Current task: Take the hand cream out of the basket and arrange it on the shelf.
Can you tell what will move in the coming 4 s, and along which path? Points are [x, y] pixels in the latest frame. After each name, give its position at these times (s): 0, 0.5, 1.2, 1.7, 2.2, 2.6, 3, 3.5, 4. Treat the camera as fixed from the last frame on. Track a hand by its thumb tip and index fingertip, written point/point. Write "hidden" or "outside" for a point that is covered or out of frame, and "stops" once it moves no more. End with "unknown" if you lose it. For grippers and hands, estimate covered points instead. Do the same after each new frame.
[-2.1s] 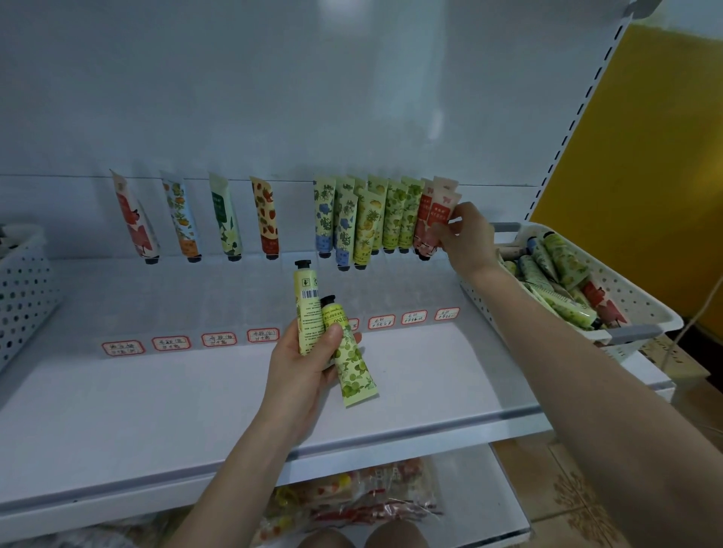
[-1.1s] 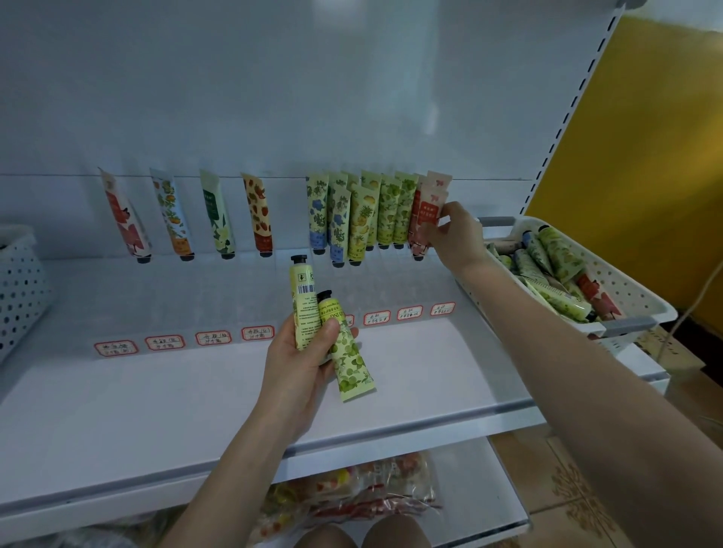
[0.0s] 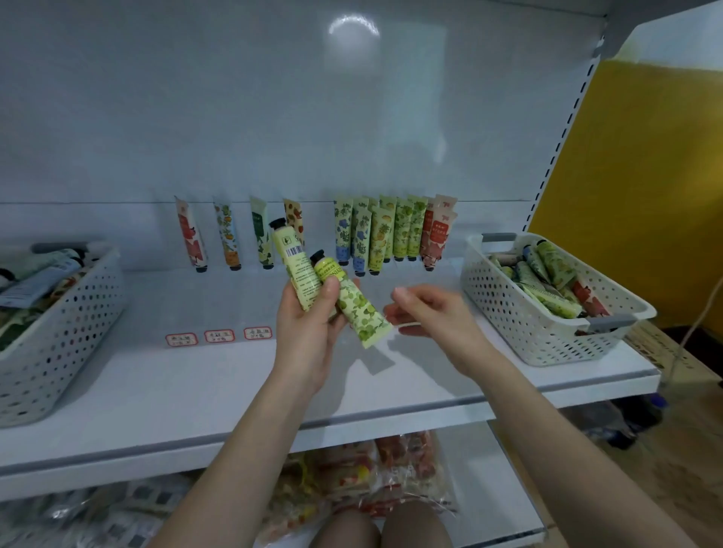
green leaf-print hand cream tube: [354, 302] [355, 310] [415, 262] [409, 230] [404, 236] [404, 236] [404, 235] [399, 227] [399, 227]
yellow-green pineapple-print hand cream tube: [296, 266] [266, 267] [321, 291] [324, 287] [327, 290] [328, 291] [328, 286] [358, 298] [354, 320]
left hand: [335, 280]/[328, 264] [303, 281]/[300, 269] [341, 304]/[339, 296] [342, 300]/[341, 291] [344, 300]/[343, 293] [346, 302]/[344, 292] [337, 292]/[346, 296] [365, 312]/[359, 289] [319, 304]/[318, 291]
right hand: [392, 293]/[388, 299] [382, 326]/[378, 321] [437, 250]/[432, 257] [419, 217]/[429, 236] [411, 222]/[417, 243] [411, 223]/[418, 239] [411, 229]/[417, 245] [385, 251]/[381, 257] [383, 331]/[379, 320]

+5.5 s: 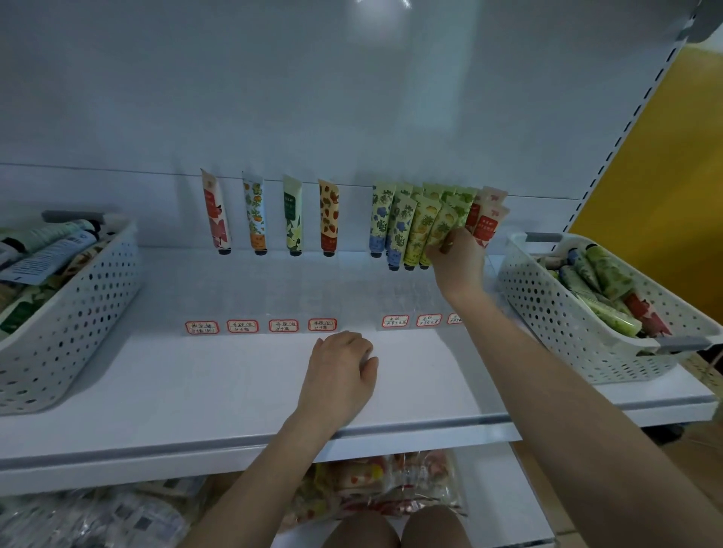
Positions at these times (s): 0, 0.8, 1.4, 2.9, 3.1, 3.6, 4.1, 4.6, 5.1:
red and pink hand cream tube: [645, 315] [645, 315] [645, 315] hidden hidden [652, 310] [637, 297] stops
left hand: [370, 353]/[367, 363] [372, 350]/[369, 354] [373, 349]/[371, 353] [468, 315]/[452, 313] [539, 290]/[524, 283] [595, 326]/[600, 294] [588, 329]/[592, 307] [596, 330]/[609, 316] [602, 324]/[602, 311]
right hand: [436, 246]/[438, 246] [448, 208]/[442, 220] [450, 210]/[443, 229] [601, 249]/[594, 246] [665, 271]/[660, 274] [661, 307]/[679, 315] [660, 307]/[653, 306] [644, 314]/[654, 315] [642, 308]/[652, 313]

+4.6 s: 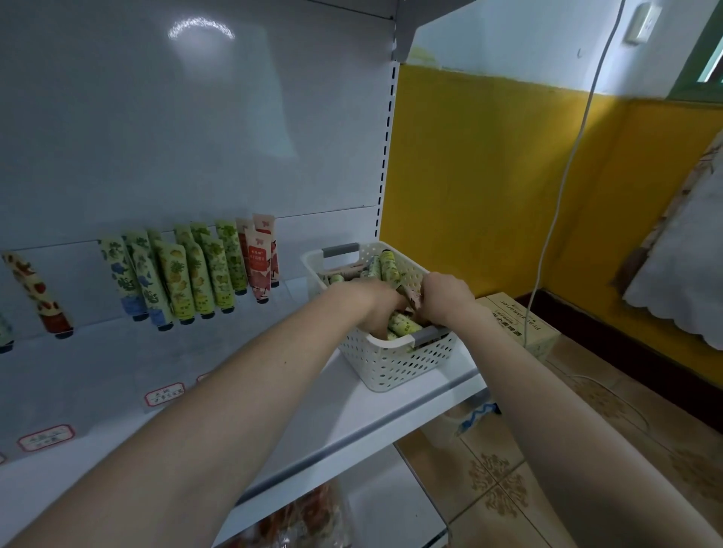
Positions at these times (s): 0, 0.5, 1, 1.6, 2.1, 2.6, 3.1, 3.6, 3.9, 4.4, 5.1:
red and pink hand cream tube: [416, 289] [417, 288] [420, 234] [241, 309] [188, 345] [287, 291] [289, 250] [284, 258] [281, 260] [281, 260] [264, 260]
green leaf-print hand cream tube: hidden hidden [361, 229] [142, 399] [119, 423] [101, 416] [140, 392] [146, 394] [152, 393] [147, 394] [108, 383]
green leaf-print hand cream tube: hidden hidden [339, 227] [89, 392] [76, 418] [67, 415] [111, 394] [119, 396] [125, 393] [120, 394] [61, 385]
left hand: [386, 333]/[400, 314] [388, 326]/[389, 312] [367, 240]/[355, 243] [181, 390]/[162, 379] [164, 413]/[146, 394] [128, 390]/[121, 386] [167, 380]/[160, 372] [171, 382]/[163, 376] [177, 379]/[166, 373] [174, 380]/[163, 372] [122, 358]/[118, 356]
right hand: [425, 304]/[428, 304] [422, 299]/[427, 303] [413, 244]/[422, 223] [239, 310]/[224, 300] [183, 365]/[175, 349] [282, 296]/[292, 308] [295, 255]/[290, 261] [290, 261]/[284, 271] [285, 260]/[282, 270] [285, 261]/[283, 269] [196, 314]/[191, 323]

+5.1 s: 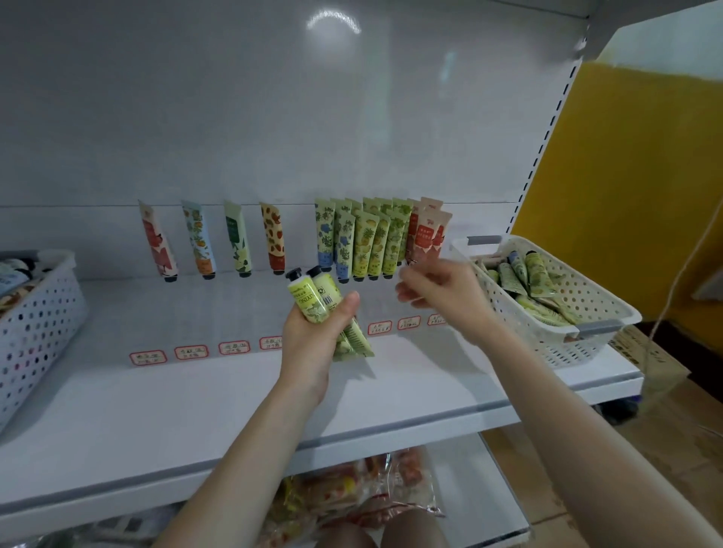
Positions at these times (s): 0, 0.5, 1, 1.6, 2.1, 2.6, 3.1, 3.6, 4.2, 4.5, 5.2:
green leaf-print hand cream tube: [340, 311] [345, 378] outside outside [422, 375] [432, 255] [411, 250] [403, 249] [402, 248] [402, 247] [408, 246]
green leaf-print hand cream tube: [313, 305] [309, 333] [312, 358] [328, 373] [343, 352] [338, 318] [342, 320] [340, 321] [341, 323] [340, 323] [345, 320]
left hand: [356, 295]/[343, 293] [348, 316]/[338, 315] [364, 346]/[352, 340] [385, 383]/[365, 373] [391, 351]/[381, 342] [365, 306]/[351, 312] [365, 312]/[355, 310] [362, 313]/[352, 313] [361, 318]/[352, 315] [360, 316]/[351, 313] [365, 326]/[359, 310]
right hand: [401, 273]/[398, 279] [371, 357]/[361, 355] [431, 370]/[418, 368] [415, 337]/[409, 341] [398, 325]/[392, 328] [430, 249]/[439, 266] [417, 242]/[419, 247] [411, 242]/[414, 250] [415, 244]/[415, 249] [410, 241]/[417, 257] [407, 236]/[410, 254]

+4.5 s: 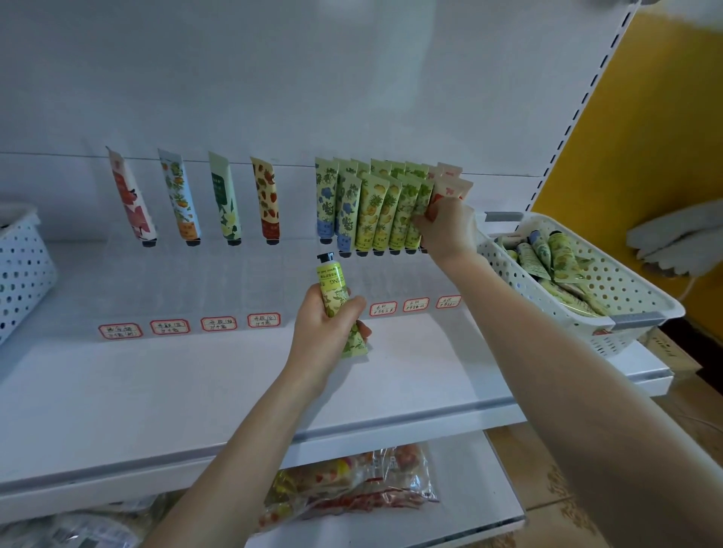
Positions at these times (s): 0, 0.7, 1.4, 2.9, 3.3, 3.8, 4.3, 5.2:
green leaf-print hand cream tube: [339, 301] [345, 298] [367, 312] [426, 226] [424, 227] [423, 226] [420, 231] [420, 231]
left hand: [362, 294]/[352, 291] [367, 306]/[361, 287] [342, 293]/[343, 284] [373, 349]/[373, 349] [373, 350]/[374, 347] [372, 347]/[373, 343] [371, 350]/[372, 349] [536, 273]/[519, 258]
right hand: [422, 213]/[430, 231] [421, 205]/[423, 226] [412, 321]/[403, 313] [424, 241]/[432, 251] [422, 242]/[424, 251] [423, 244]/[426, 246] [425, 242]/[430, 232] [629, 272]/[630, 281]

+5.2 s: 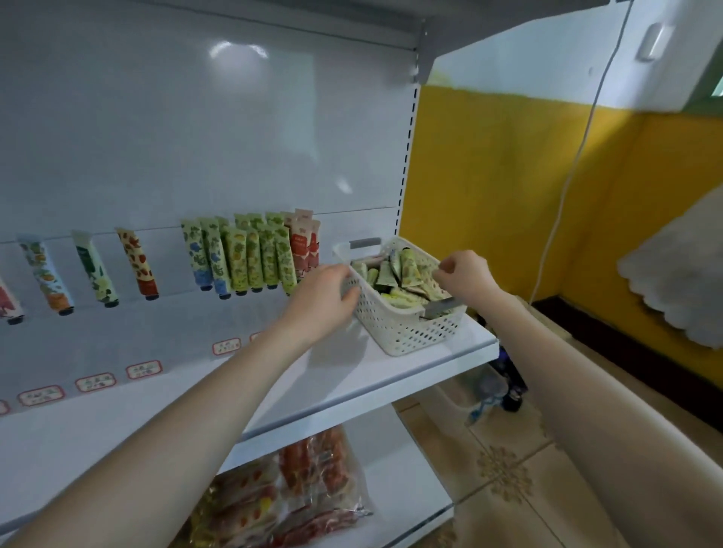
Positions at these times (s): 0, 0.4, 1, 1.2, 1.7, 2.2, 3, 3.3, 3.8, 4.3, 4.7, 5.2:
yellow-green pineapple-print hand cream tube: [410, 269] [410, 269] [416, 266] [419, 265] [422, 261] [423, 263] [414, 232] [347, 250] [243, 310] [252, 320] [269, 270] [255, 260]
pair of pale green hand cream tubes: hidden hidden hidden hidden hidden hidden [343, 229] [267, 278] [182, 339] [154, 368] [140, 371] [143, 368]
left hand: [357, 282]/[351, 273] [398, 251]/[386, 248] [400, 275]/[391, 269] [405, 276]/[392, 271] [408, 278]/[388, 260] [393, 270]/[385, 265] [352, 224]/[354, 221] [280, 265]/[284, 252] [208, 332]/[194, 309] [157, 349]/[160, 332] [136, 350]/[148, 337] [143, 348]/[148, 326]
right hand: [434, 270]/[442, 276] [430, 274]/[437, 278] [421, 273]/[435, 275] [426, 268]/[438, 272] [436, 254]/[438, 266] [433, 250]/[438, 260] [446, 208]/[435, 224] [376, 214]/[365, 230] [256, 268]/[252, 282] [265, 299]/[261, 304] [270, 256]/[275, 255] [270, 253]/[271, 263]

